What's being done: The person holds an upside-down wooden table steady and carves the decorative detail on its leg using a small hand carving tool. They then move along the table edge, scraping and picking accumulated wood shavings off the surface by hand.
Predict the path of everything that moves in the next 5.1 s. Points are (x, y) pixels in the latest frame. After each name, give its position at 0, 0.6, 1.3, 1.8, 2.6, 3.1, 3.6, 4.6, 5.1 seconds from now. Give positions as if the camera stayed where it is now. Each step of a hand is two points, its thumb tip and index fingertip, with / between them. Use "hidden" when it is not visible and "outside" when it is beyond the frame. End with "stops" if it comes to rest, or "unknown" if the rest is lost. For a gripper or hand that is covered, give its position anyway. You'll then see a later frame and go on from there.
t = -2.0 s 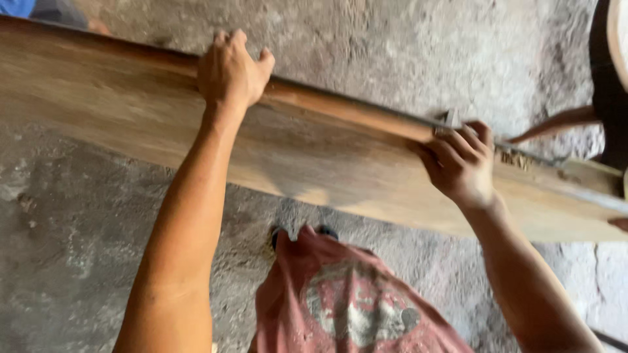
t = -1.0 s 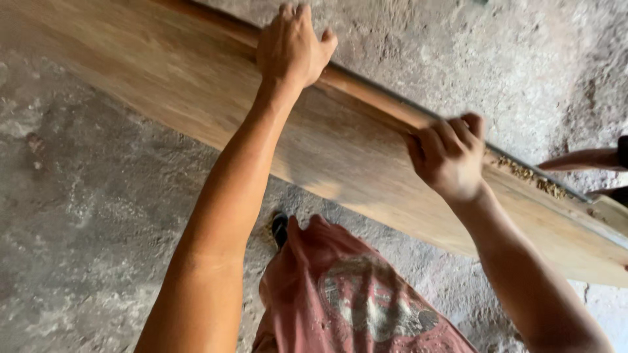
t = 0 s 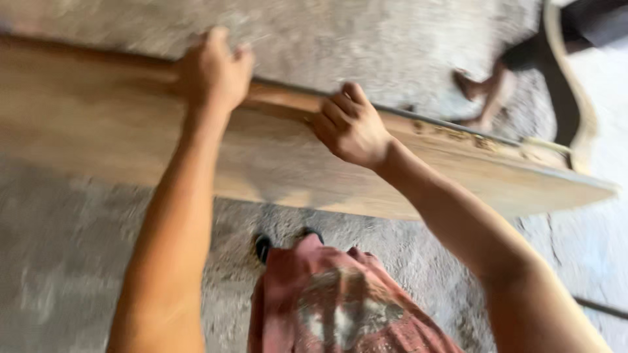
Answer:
small brown piece of sandpaper: (312, 120) (447, 246) (450, 241) (446, 228) (484, 198) (507, 179) (472, 163) (408, 134) (451, 141)
left hand: (242, 48)/(228, 46) (360, 193)/(361, 178) (436, 260)/(452, 216) (430, 222)/(427, 214) (389, 107)/(393, 83) (384, 111)/(387, 87) (390, 103)/(392, 88) (392, 92)/(386, 74) (392, 92)/(386, 75)
right hand: (320, 119)/(326, 119) (451, 245)/(465, 254) (446, 244)/(447, 233) (461, 237)/(455, 221) (442, 164)/(441, 148) (482, 168)/(483, 160) (479, 167)/(482, 157) (421, 140)/(420, 133) (441, 141)/(441, 134)

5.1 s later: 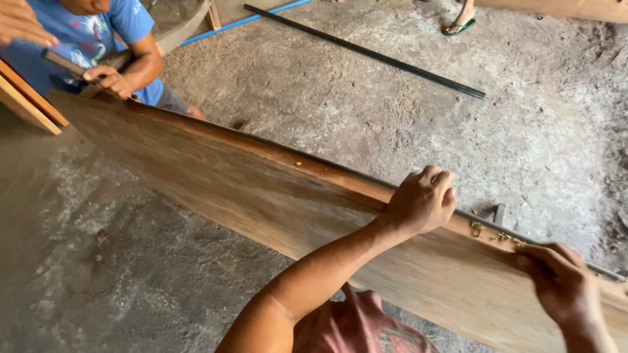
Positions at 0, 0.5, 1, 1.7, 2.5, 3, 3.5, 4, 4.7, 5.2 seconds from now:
small brown piece of sandpaper: (522, 257) (516, 254) (481, 241) (536, 271) (540, 269) (470, 238) (463, 241) (488, 257) (526, 281) outside
left hand: (451, 194)/(448, 178) (451, 192)/(447, 178) (450, 194)/(445, 184) (443, 195)/(442, 182) (446, 192)/(445, 178) (446, 190)/(445, 177) (441, 192)/(442, 180) (439, 194)/(440, 180) (435, 196)/(436, 183) (431, 194)/(433, 183)
right hand: (509, 253)/(510, 246) (503, 247)/(506, 244) (494, 247)/(495, 245) (513, 262)/(519, 264) (507, 253)/(511, 254) (477, 244)/(482, 242) (477, 252)/(483, 250) (508, 265)/(505, 263) (530, 283)/(536, 283) outside

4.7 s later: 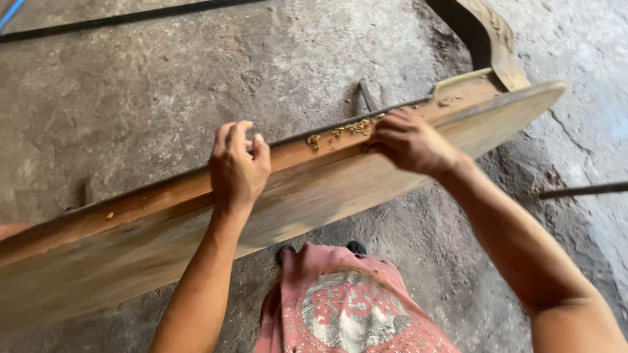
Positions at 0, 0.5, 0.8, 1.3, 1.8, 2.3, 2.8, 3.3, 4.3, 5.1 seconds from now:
small brown piece of sandpaper: (375, 145) (485, 117) (409, 138) (447, 125) (437, 129) (431, 134) (457, 117) (482, 108) (487, 97) (495, 94)
left hand: (257, 136)/(248, 124) (254, 136)/(247, 125) (252, 141)/(248, 132) (260, 144)/(257, 132) (266, 143)/(262, 130) (267, 142)/(263, 130) (271, 140)/(266, 127) (255, 141)/(245, 126) (285, 113)/(267, 115) (282, 117)/(262, 122)
right hand: (378, 145)/(382, 141) (454, 108)/(459, 108) (420, 124)/(425, 136) (435, 117)/(435, 129) (433, 117)/(433, 130) (433, 123)/(435, 133) (426, 116)/(432, 128) (463, 106)/(473, 108) (456, 106)/(464, 101) (470, 105)/(480, 97)

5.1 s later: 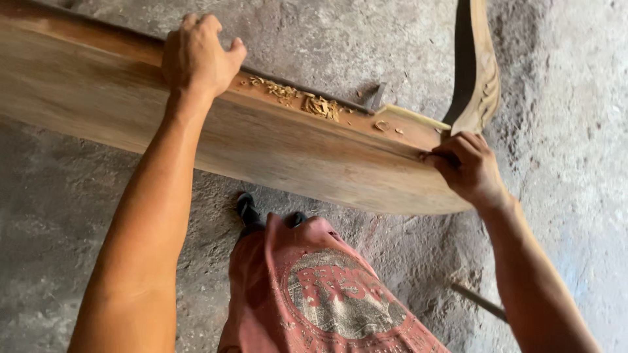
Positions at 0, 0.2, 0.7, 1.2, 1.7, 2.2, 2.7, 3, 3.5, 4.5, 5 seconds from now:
small brown piece of sandpaper: (439, 157) (361, 133) (409, 149) (455, 165) (499, 180) (428, 158) (507, 192) (459, 186) (447, 171) (420, 163) (414, 160)
left hand: (235, 42)/(214, 34) (234, 41)/(212, 34) (230, 41)/(211, 36) (230, 44)/(211, 37) (224, 42)/(206, 30) (222, 38)/(207, 31) (224, 38)/(209, 28) (273, 50)/(268, 31) (306, 81)/(306, 67) (315, 91)/(314, 77) (300, 71)/(296, 58)
right hand: (412, 152)/(425, 150) (360, 138)/(371, 136) (312, 119)/(320, 118) (361, 134)/(378, 137) (471, 163)/(483, 172) (406, 149)/(413, 150) (497, 181)/(497, 189) (475, 186)/(471, 187) (440, 158)/(435, 172) (436, 160)/(434, 169) (430, 159)/(434, 159)

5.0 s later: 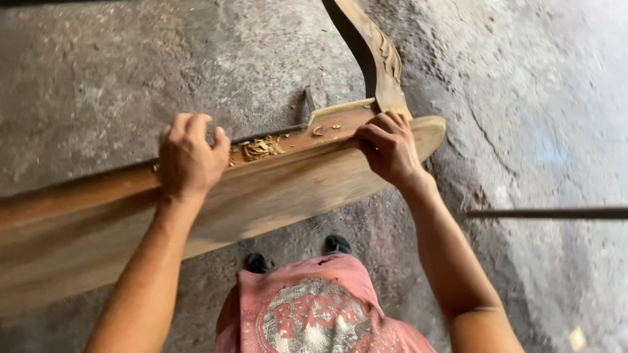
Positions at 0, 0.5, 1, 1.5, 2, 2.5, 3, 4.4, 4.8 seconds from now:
small brown piece of sandpaper: (361, 142) (337, 139) (399, 114) (368, 130) (392, 124) (363, 132) (338, 137) (329, 133) (379, 124)
left hand: (219, 129)/(209, 121) (224, 125)/(209, 129) (218, 123)/(201, 128) (220, 124)/(201, 132) (221, 120)/(202, 130) (221, 117)/(198, 122) (222, 117)/(201, 125) (213, 122)/(196, 131) (214, 122)/(196, 131)
right hand: (372, 133)/(375, 132) (349, 139)/(354, 133) (401, 115)/(404, 111) (363, 138)/(370, 129) (371, 128)/(375, 123) (354, 133)/(361, 128) (351, 133)/(360, 131) (345, 124)/(358, 127) (379, 119)/(392, 119)

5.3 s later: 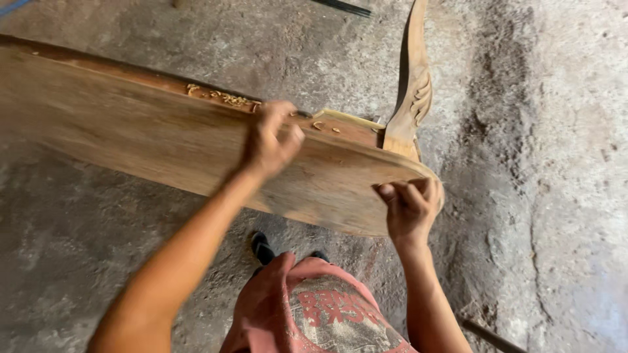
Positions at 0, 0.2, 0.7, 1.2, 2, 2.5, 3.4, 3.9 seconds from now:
small brown piece of sandpaper: (385, 190) (349, 216) (328, 212) (291, 207) (438, 188) (441, 190) (384, 159) (415, 158)
left hand: (299, 129)/(292, 109) (340, 220)/(346, 181) (325, 217)/(322, 209) (283, 212)/(283, 201) (321, 118)/(314, 88) (323, 112)/(309, 87) (311, 107)/(293, 95) (316, 104)/(299, 92)
right hand: (379, 185)/(390, 189) (347, 205)/(350, 200) (334, 209)/(337, 202) (296, 216)/(300, 203) (419, 186)/(420, 176) (420, 176)/(423, 165) (373, 163)/(363, 153) (396, 159)/(391, 150)

